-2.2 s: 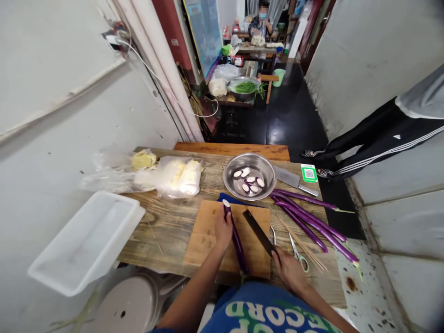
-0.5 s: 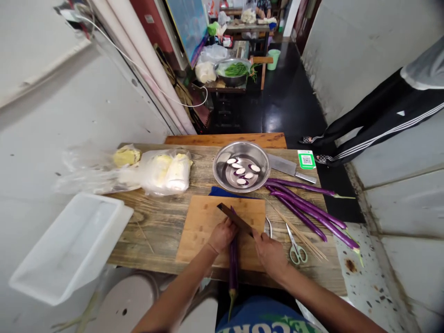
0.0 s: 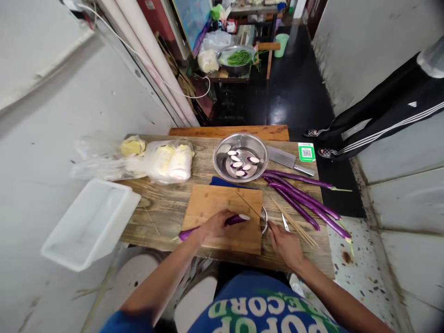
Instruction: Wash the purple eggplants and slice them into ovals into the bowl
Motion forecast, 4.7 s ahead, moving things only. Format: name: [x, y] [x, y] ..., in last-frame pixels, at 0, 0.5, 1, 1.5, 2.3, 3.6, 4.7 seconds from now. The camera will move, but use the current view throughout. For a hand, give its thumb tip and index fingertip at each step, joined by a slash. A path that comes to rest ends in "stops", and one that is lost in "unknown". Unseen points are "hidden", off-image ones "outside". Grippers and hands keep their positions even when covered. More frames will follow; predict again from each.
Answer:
dark cleaver with wooden handle: [252, 207] [251, 212] [248, 211] [250, 232] [251, 229] stops
left hand: [227, 227]/[239, 216] [239, 227]/[240, 220] [236, 229]/[243, 226] [235, 233]/[238, 236] [236, 234]/[241, 235] [235, 232]/[239, 232] [235, 231]/[240, 231]
right hand: [271, 232]/[268, 224] [269, 229]/[266, 225] [267, 232]/[268, 231] [280, 254]/[268, 244] [285, 249]/[270, 243] [283, 249]/[275, 248] [284, 244]/[275, 245]

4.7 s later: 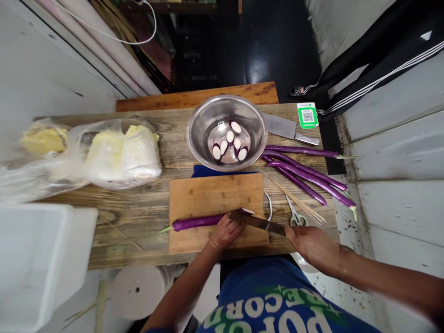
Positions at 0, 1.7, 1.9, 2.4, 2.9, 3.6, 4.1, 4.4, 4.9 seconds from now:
long purple eggplant: [209, 221] [207, 220] [207, 220] [204, 222] [204, 221] [198, 222] stops
dark cleaver with wooden handle: [255, 222] hidden [244, 213] [246, 227] [245, 226] [239, 227] [242, 228] [240, 225] [236, 213]
left hand: [238, 228]/[243, 225] [234, 226]/[238, 225] [233, 227]/[239, 222] [227, 230]/[232, 228] [228, 230]/[233, 227] [222, 232]/[229, 228] [222, 232]/[228, 228] [222, 232]/[228, 226] [217, 230]/[222, 222]

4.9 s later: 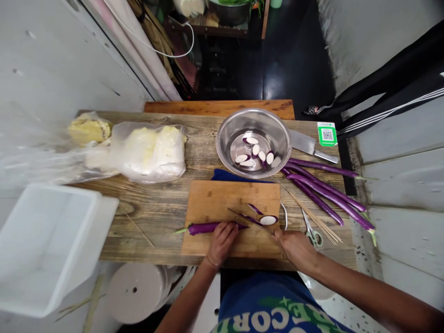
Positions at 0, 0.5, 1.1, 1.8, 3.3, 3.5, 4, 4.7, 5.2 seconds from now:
dark cleaver with wooden handle: [252, 221] [258, 238] [249, 226] [258, 237] [257, 239] [255, 239] [254, 238] [248, 234] [245, 231]
left hand: [232, 237]/[238, 228] [238, 239]/[243, 237] [239, 238]/[245, 232] [234, 240]/[240, 234] [236, 241]/[242, 237] stops
right hand: [281, 239]/[277, 237] [300, 261]/[290, 260] [281, 245]/[276, 243] [294, 259]/[285, 256] [294, 261]/[285, 258] [293, 262]/[285, 261] [292, 264]/[284, 261] [285, 256]/[277, 253] [275, 250]/[270, 248]

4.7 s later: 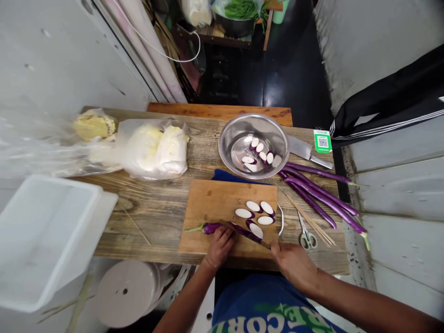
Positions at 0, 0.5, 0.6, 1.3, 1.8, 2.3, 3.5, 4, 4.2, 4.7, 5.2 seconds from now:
dark cleaver with wooden handle: [246, 233] [243, 230] [235, 227] [241, 229] [242, 235] hidden [233, 229] [237, 231] [237, 234] [236, 233] [231, 227]
left hand: [231, 240]/[239, 235] [232, 240]/[237, 237] [231, 241]/[237, 237] [223, 241]/[230, 230] [223, 240]/[230, 232] [215, 236]/[219, 227] [224, 243]/[232, 232] [221, 245]/[228, 234] [220, 246]/[228, 235] [221, 245]/[228, 236] [212, 245]/[219, 232]
right hand: [281, 254]/[273, 251] [271, 248]/[266, 247] [263, 243]/[261, 241] [272, 250]/[267, 249] [272, 253]/[266, 252] unknown

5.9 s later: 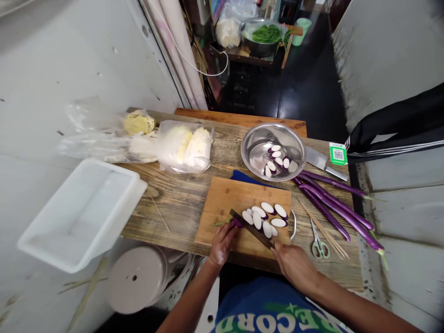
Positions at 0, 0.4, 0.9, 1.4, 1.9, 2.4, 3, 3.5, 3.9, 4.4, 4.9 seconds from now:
dark cleaver with wooden handle: [252, 229] [252, 231] [245, 227] [244, 222] [247, 221] [249, 228] [244, 225] [259, 212] [258, 224] [260, 238] [259, 237]
green eggplant stem end: hidden hidden hidden hidden hidden hidden hidden [230, 231] [188, 206] stops
left hand: [232, 239]/[237, 228] [232, 244]/[238, 228] [233, 241]/[239, 229] [230, 230]/[231, 221] [230, 232]/[231, 226] [231, 231]/[232, 228] [230, 231]/[232, 228] [226, 234]/[227, 225] [188, 208]/[187, 205] [202, 200]/[197, 190] [262, 223]/[268, 208]
right hand: [276, 251]/[273, 247] [275, 253]/[276, 256] [265, 246]/[267, 248] [261, 238]/[264, 240] [266, 239]/[268, 242] [269, 246]/[271, 247] [263, 241]/[264, 241] [278, 234]/[281, 236] [282, 244]/[280, 244] [291, 253]/[282, 241] [285, 241]/[277, 233]

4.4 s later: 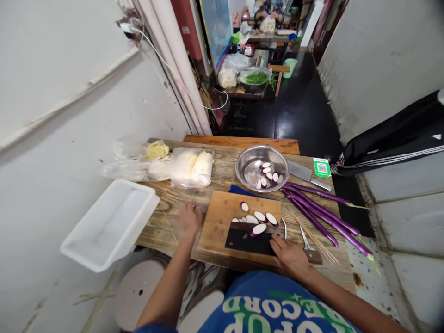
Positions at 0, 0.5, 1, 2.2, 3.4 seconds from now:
dark cleaver with wooden handle: [251, 240] [249, 239] [281, 227] [277, 222] [304, 232]
pile of oval eggplant slices: [257, 222] [258, 220] [253, 225] [261, 208] [257, 173]
left hand: [204, 209]/[200, 201] [252, 226]/[257, 213] [243, 218]/[245, 209] [278, 215]/[269, 200] [239, 214]/[248, 208]
right hand: [277, 252]/[270, 242] [271, 241]/[265, 235] [302, 248]/[299, 248] [282, 233]/[283, 240] [318, 253]/[317, 262]

